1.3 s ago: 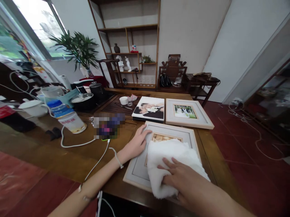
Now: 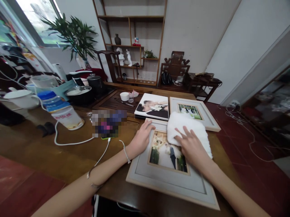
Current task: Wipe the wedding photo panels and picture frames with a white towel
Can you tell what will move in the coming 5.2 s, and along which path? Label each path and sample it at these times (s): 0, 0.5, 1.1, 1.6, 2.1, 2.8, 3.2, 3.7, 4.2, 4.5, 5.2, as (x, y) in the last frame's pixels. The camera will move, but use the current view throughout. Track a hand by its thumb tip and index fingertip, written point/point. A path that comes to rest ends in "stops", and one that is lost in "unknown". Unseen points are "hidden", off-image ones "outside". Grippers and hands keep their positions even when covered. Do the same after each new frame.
white towel: (188, 134) (178, 151) (180, 180) (184, 130) (178, 158) (195, 164) (191, 135) (191, 148) (198, 170) (189, 147) (199, 180)
left hand: (146, 134)/(156, 129) (146, 133)/(154, 125) (146, 134)/(155, 126) (146, 134)/(154, 125) (147, 133)/(154, 125) (145, 132)/(153, 124) stops
right hand: (188, 143)/(175, 137) (179, 170)/(162, 160) (172, 201)/(162, 199) (182, 144)/(171, 140) (187, 170)/(172, 169) (186, 179)/(170, 169) (185, 146)/(175, 137) (186, 160)/(173, 148) (186, 186)/(173, 174) (183, 162)/(169, 149) (185, 202)/(171, 188)

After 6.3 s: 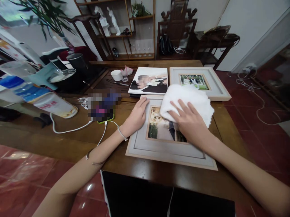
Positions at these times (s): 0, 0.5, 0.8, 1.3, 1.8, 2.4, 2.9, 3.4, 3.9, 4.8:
white towel: (187, 106) (182, 147) (184, 107) (178, 150) (176, 113) (179, 104) (186, 106) (195, 95) (194, 106) (201, 117)
left hand: (142, 111)/(151, 101) (149, 108)/(152, 101) (147, 109)/(151, 101) (145, 109)/(151, 101) (149, 104)/(151, 98) (148, 104)/(148, 94) (149, 105)/(147, 94) (154, 115)/(157, 111) (152, 114)/(155, 108) (152, 112)/(153, 105)
right hand: (181, 120)/(167, 112) (179, 167)/(161, 161) (183, 122)/(166, 116) (175, 168)/(161, 167) (172, 129)/(159, 123) (183, 120)/(164, 113) (192, 119)/(174, 118) (200, 114)/(186, 108) (192, 119)/(179, 114) (196, 134)/(179, 127)

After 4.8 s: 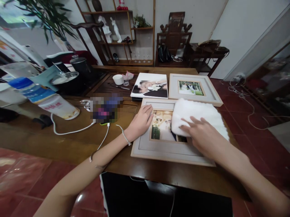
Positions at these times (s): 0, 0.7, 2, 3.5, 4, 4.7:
white towel: (198, 119) (194, 111) (189, 132) (187, 115) (180, 120) (184, 136)
right hand: (195, 135)/(179, 129) (189, 123)/(177, 117) (187, 152)/(169, 141) (181, 129)/(170, 124) (183, 137)/(165, 132) (183, 156)/(167, 151)

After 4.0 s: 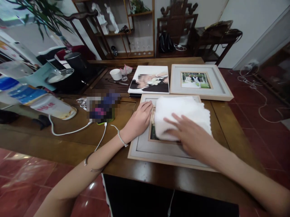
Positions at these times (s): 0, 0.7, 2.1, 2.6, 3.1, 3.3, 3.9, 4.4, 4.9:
white towel: (183, 119) (187, 137) (228, 48) (185, 102) (186, 117) (186, 106) (189, 144) (180, 106) (190, 109)
left hand: (152, 112)/(155, 105) (152, 112)/(155, 105) (152, 112)/(156, 106) (151, 112)/(154, 105) (151, 113)/(154, 105) (154, 111)/(155, 103) (155, 111)/(156, 105) (154, 111)/(157, 105) (157, 123)/(158, 114)
right hand: (186, 137)/(165, 132) (186, 160)/(167, 153) (211, 101)/(189, 88) (184, 117)/(168, 110) (185, 136)/(164, 127) (179, 121)/(165, 113) (198, 165)/(172, 163) (185, 121)/(167, 120) (191, 124)/(173, 120)

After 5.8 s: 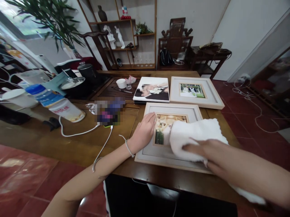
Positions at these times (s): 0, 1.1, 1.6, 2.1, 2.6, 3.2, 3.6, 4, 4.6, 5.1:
white towel: (199, 142) (199, 134) (200, 127) (214, 100) (205, 159) (202, 148) (189, 115) (191, 124) (195, 108) (192, 159)
right hand: (208, 158)/(182, 148) (211, 151)/(183, 141) (199, 140)/(180, 137) (222, 121)/(204, 120) (225, 186)/(191, 170) (192, 165)/(178, 158) (188, 128)/(171, 120) (182, 138)/(170, 132) (191, 120)/(178, 111) (177, 185)/(170, 179)

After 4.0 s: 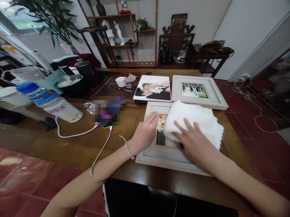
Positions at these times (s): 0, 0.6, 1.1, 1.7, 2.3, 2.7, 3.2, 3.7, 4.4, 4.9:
white towel: (194, 125) (199, 109) (196, 164) (185, 118) (197, 129) (185, 93) (208, 111) (211, 165) (199, 126) (199, 116)
right hand: (184, 141)/(172, 133) (194, 122)/(180, 112) (180, 191)/(172, 184) (177, 133)/(165, 126) (216, 142)/(192, 139) (188, 117)/(174, 116) (211, 122)/(191, 114) (202, 183)/(182, 174) (190, 140)/(179, 133) (200, 130)/(183, 120)

